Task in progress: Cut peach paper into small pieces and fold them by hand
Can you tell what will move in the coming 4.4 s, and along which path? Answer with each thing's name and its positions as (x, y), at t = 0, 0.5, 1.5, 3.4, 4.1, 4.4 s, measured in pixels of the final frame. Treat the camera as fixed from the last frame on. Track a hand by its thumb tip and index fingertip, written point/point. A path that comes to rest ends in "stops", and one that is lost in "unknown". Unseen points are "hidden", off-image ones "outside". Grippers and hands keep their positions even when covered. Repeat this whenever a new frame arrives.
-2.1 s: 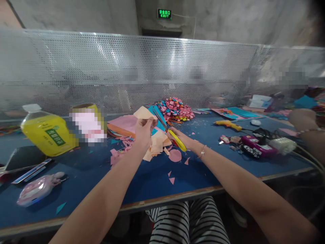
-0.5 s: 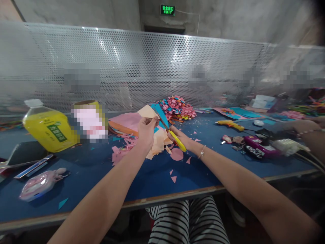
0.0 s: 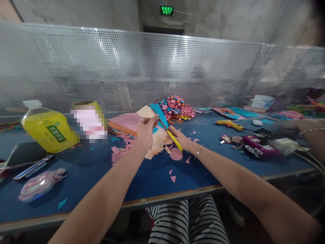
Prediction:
yellow and red handled scissors: (170, 134) (170, 133) (179, 123) hidden hidden hidden
peach paper piece: (147, 114) (147, 114) (166, 123) (157, 114) stops
right hand: (164, 136)/(170, 136) (164, 134)/(169, 134) (170, 125)/(176, 121) unknown

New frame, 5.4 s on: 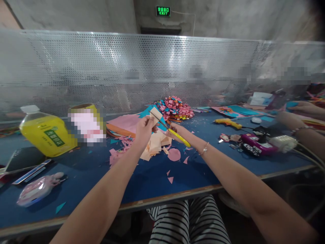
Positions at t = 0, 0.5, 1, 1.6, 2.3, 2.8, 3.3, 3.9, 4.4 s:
yellow and red handled scissors: (172, 132) (172, 132) (174, 131) (171, 132) (172, 132) (180, 138) stops
peach paper piece: (155, 115) (156, 115) (160, 119) (158, 119) (160, 122) (158, 124) (164, 127) stops
left hand: (154, 117)/(156, 122) (154, 118)/(156, 122) (159, 120)/(160, 126) (158, 120)/(159, 126) (161, 123)/(161, 128) (159, 123)/(158, 126) (164, 126)/(161, 128) (164, 127)/(163, 126) (166, 129)/(166, 124)
right hand: (163, 134)/(171, 133) (163, 134)/(171, 134) (163, 131)/(171, 137) (161, 133)/(169, 136) (162, 132)/(169, 136) (178, 133)/(182, 130) (167, 129)/(167, 132) (167, 128)/(170, 128) (168, 128)/(168, 124)

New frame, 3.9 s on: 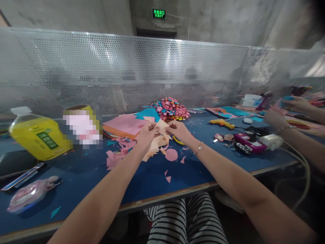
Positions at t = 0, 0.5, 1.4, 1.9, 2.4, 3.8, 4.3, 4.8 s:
yellow and red handled scissors: (177, 140) (177, 140) (179, 134) (175, 135) (175, 135) (182, 137) (192, 135) (192, 135)
peach paper piece: (162, 127) (162, 126) (153, 126) (147, 122) (149, 123) (149, 124) (162, 127) (161, 128)
left hand: (161, 128)/(160, 127) (164, 130)/(163, 125) (156, 125)/(154, 126) (152, 120)/(150, 123) (155, 122)/(151, 126) (150, 122)/(148, 123) (163, 129)/(163, 128) (161, 130)/(157, 130)
right hand: (164, 129)/(167, 130) (165, 129)/(165, 125) (176, 133)/(180, 136) (166, 133)/(169, 138) (166, 135)/(170, 140) (179, 134)/(184, 136) (163, 130)/(163, 129) (167, 131)/(163, 126)

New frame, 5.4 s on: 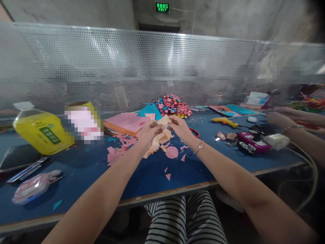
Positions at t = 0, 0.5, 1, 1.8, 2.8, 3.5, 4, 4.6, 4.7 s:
peach paper piece: (164, 123) (162, 127) (163, 127) (165, 127) (165, 129) (166, 127) (165, 127) (169, 126) (170, 125)
left hand: (164, 126)/(160, 125) (163, 128)/(162, 126) (158, 128)/(163, 124) (168, 127)/(165, 128) (170, 127)/(166, 129) (170, 128)/(165, 129) (169, 128)/(165, 129) (171, 129)/(168, 130) (171, 129)/(168, 131)

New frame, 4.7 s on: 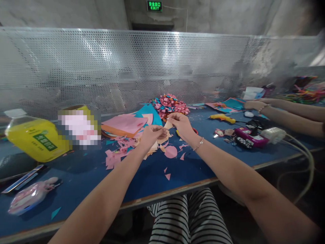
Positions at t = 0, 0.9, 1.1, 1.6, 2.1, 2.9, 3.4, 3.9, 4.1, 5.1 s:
peach paper piece: (168, 125) (164, 127) (164, 127) (164, 127) (162, 126) (159, 127) (160, 127) (157, 125) (156, 125) (161, 126)
left hand: (169, 128)/(166, 131) (168, 127)/(164, 134) (169, 127)/(165, 134) (170, 127)/(166, 133) (164, 125)/(162, 131) (162, 125)/(159, 127) (159, 124)/(156, 128) (156, 122)/(153, 124) (155, 121)/(153, 123) (162, 124)/(163, 127)
right hand: (168, 119)/(168, 118) (163, 124)/(164, 123) (162, 125)/(164, 127) (162, 125)/(163, 128) (163, 126)/(164, 127) (160, 127)/(161, 126) (158, 131)/(161, 129) (159, 132)/(160, 126) (160, 128)/(161, 125) (161, 128)/(162, 125)

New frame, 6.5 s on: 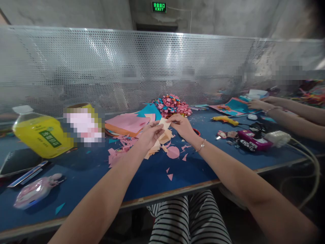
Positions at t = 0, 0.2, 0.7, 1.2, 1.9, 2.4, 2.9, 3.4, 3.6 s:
left hand: (164, 126)/(160, 122) (164, 126)/(159, 123) (166, 126)/(157, 119) (164, 125)/(162, 122) (162, 124)/(162, 125) (162, 124)/(162, 126) (162, 123)/(161, 124) (164, 123)/(163, 126) (166, 124)/(165, 127)

